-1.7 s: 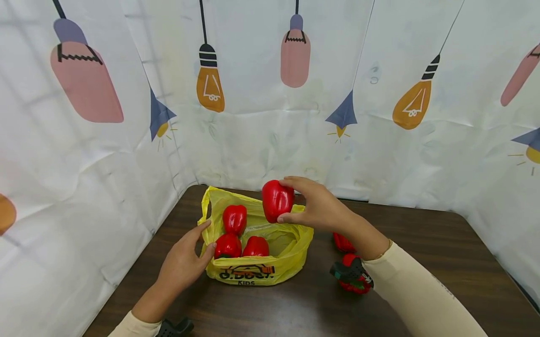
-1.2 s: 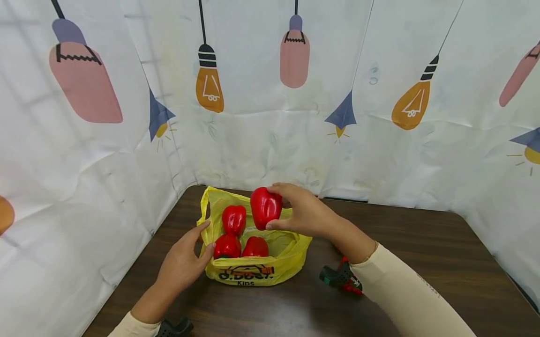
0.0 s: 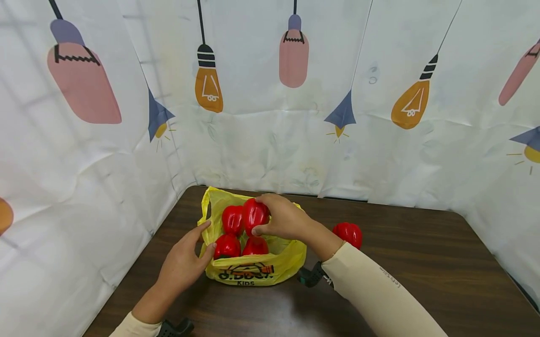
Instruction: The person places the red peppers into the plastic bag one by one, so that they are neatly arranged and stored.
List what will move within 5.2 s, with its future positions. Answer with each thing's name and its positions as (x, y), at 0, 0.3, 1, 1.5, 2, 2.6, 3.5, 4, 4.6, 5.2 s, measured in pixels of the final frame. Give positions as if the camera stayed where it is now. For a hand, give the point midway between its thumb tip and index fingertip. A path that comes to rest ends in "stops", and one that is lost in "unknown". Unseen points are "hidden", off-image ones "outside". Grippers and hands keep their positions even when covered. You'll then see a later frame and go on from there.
red bell pepper: (255, 216) (243, 215) (248, 219) (252, 218) (252, 218) (255, 222) stops
right hand: (244, 217) (234, 217) (239, 222) (242, 221) (243, 221) (247, 222) (265, 222) (295, 218) (320, 228) (341, 250)

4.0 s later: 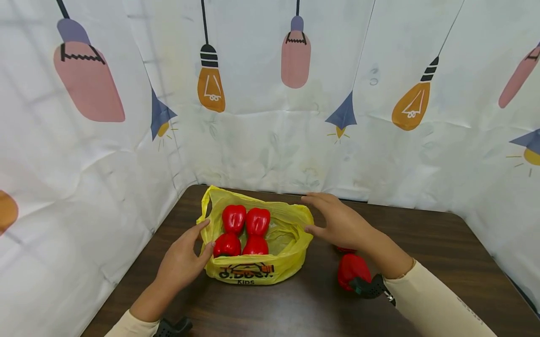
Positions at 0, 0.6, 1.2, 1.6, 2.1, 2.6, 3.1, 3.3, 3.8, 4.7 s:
red bell pepper: (354, 273) (354, 273) (354, 273) (354, 273) (354, 273) (354, 272) (354, 273) (353, 274) (343, 264) (323, 249)
right hand: (295, 217) (321, 228) (341, 249) (348, 262) (351, 270) (350, 273) (351, 274) (349, 275) (341, 266) (323, 249)

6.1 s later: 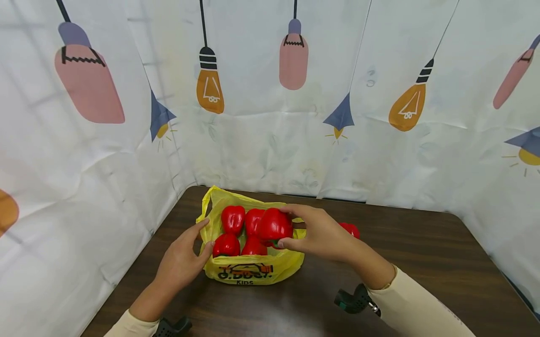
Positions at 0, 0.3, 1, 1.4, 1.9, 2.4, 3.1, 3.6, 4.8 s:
red bell pepper: (275, 227) (270, 224) (277, 233) (278, 239) stops
right hand: (270, 230) (264, 227) (268, 234) (269, 243) (270, 239) (281, 221) (302, 215) (324, 217) (342, 240)

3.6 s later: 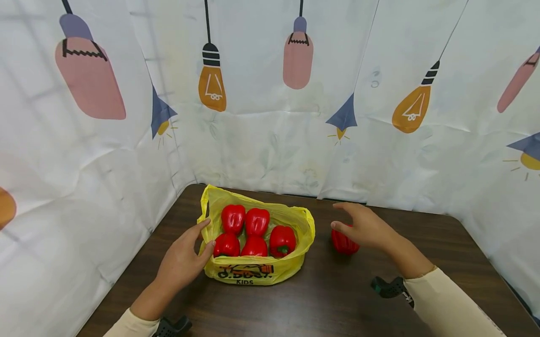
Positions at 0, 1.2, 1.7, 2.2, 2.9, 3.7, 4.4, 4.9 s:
red bell pepper: (344, 241) (344, 241) (346, 238) (345, 239) (343, 225) (322, 203) (290, 207) (280, 212)
right hand: (326, 218) (343, 242) (343, 242) (342, 241) (340, 226) (321, 207) (285, 209) (272, 213)

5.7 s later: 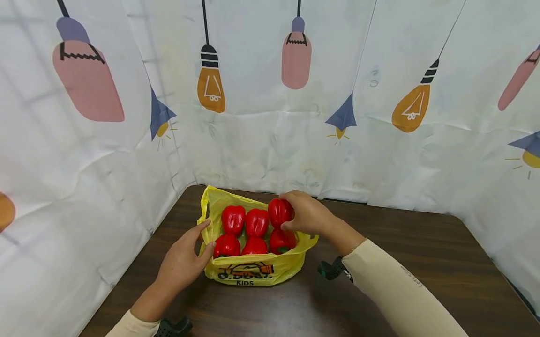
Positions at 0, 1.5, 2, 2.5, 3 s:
red bell pepper: (281, 213) (285, 223) stops
right hand: (272, 214) (274, 212) (286, 202) (291, 209) (290, 210)

